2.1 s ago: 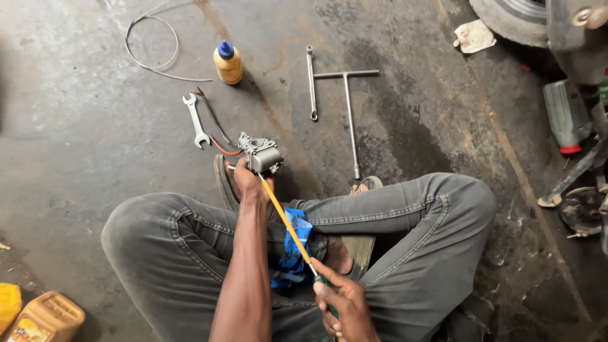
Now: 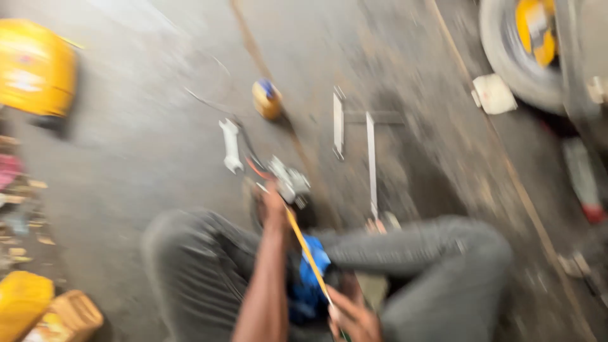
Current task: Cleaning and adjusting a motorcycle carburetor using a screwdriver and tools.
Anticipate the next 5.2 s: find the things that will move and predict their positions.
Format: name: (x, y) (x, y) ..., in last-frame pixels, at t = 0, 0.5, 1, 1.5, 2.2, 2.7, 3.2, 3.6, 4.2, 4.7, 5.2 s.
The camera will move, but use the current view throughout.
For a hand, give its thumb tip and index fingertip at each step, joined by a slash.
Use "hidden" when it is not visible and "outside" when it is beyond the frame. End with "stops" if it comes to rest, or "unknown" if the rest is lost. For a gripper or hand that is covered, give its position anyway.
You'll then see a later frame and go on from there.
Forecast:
yellow screwdriver with green handle: hidden hidden (321, 270) (325, 273) (324, 275) (324, 278) (330, 270) (336, 271) (329, 270) (332, 269) (335, 265)
left hand: (270, 183)/(274, 177) (273, 179)/(280, 179) (281, 182)/(287, 178) (279, 183)/(289, 174) (281, 182)/(286, 172) (280, 181)/(287, 171) (278, 181)/(286, 171) (278, 182)/(287, 172) (279, 182)/(288, 172) (278, 180)/(289, 170) (278, 180)/(284, 171)

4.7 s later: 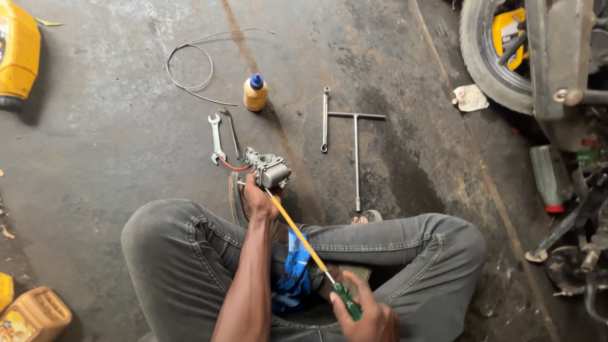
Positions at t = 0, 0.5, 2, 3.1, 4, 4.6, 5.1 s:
yellow screwdriver with green handle: (313, 255) (316, 250) (317, 247) (321, 254) (317, 250) (316, 254) (331, 249)
right hand: (336, 295)/(348, 269) (341, 287)/(349, 285) (342, 283)/(351, 273) (332, 268)/(330, 273) (316, 253)/(321, 256) (312, 248)/(310, 257) (320, 254)/(324, 261)

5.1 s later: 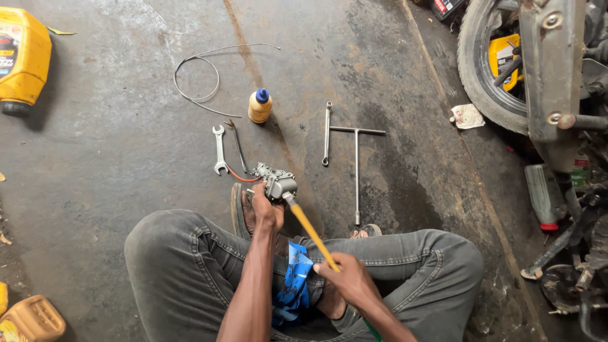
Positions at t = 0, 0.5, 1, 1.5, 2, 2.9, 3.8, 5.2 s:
silver carburetor with hoses: (278, 182) (286, 197) (279, 193) (282, 194) (281, 190) (281, 187) (282, 187) (274, 186)
yellow screwdriver with green handle: (331, 261) (322, 211) (314, 206) (311, 206) (310, 198) (307, 191) (305, 191) (308, 178)
left hand: (263, 182)/(265, 178) (259, 180)/(290, 186) (259, 190)/(276, 191) (260, 193)/(273, 192) (260, 189)/(272, 187) (259, 185)/(270, 185) (259, 186)/(271, 184) (252, 187)/(263, 185)
right hand: (320, 266)/(324, 273) (306, 214)/(307, 196) (298, 206)/(302, 204) (296, 204)/(303, 204) (295, 202)/(302, 199) (294, 197)/(300, 195) (291, 199)/(299, 194) (311, 179)/(311, 174)

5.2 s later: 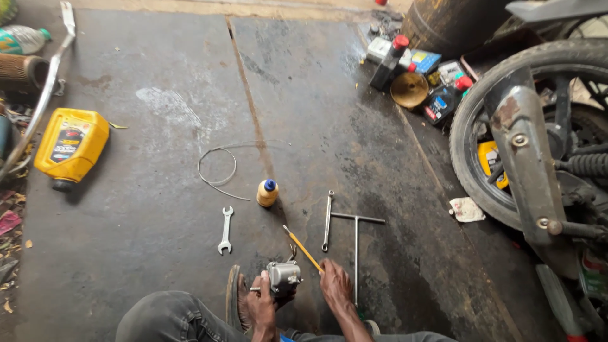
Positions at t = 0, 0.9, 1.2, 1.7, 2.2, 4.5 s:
silver carburetor with hoses: (284, 276) (288, 277) (289, 275) (290, 276) (294, 279) (297, 276)
left hand: (262, 276)/(273, 274) (267, 275)/(279, 277) (268, 274)/(279, 277) (271, 274)/(283, 274) (276, 277)/(281, 275) (279, 272)/(285, 278)
right hand: (321, 271)/(322, 266) (299, 290)/(307, 286) (298, 291)/(306, 283) (302, 291)/(306, 283) (305, 290)/(308, 284) unknown

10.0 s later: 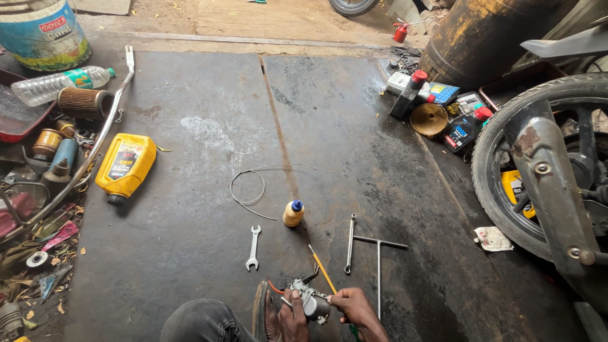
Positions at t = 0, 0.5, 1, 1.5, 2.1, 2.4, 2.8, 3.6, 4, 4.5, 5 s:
yellow screwdriver with green handle: (335, 293) (335, 293) (335, 293) (335, 293) (335, 293) (339, 292) (354, 292) (408, 334) (412, 328) (386, 326) (378, 323)
small metal screw: hidden hidden (342, 296) (361, 297) (344, 260) stops
left hand: (295, 292)/(300, 292) (296, 292)/(302, 294) (292, 296)/(299, 300) (283, 295)/(300, 287) (292, 288)/(300, 283) (289, 287)/(300, 280) (306, 295)/(306, 281) (308, 296)/(310, 281) (308, 294)/(312, 281) (313, 295)/(315, 283) (314, 295)/(317, 284)
right hand: (329, 297)/(334, 305) (330, 298)/(333, 307) (341, 297)/(345, 306) (365, 297)/(362, 292) (348, 269)/(345, 264) (342, 314)/(348, 305) (360, 305)/(361, 296) (413, 340)/(408, 331) (418, 325)/(420, 312) (393, 328)/(399, 319) (385, 327)/(391, 320)

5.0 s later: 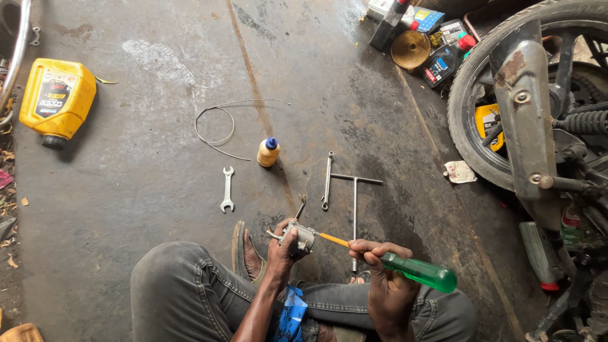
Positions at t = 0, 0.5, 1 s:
right hand: (369, 255)/(375, 248) (368, 256)/(374, 250) (361, 266)/(367, 257)

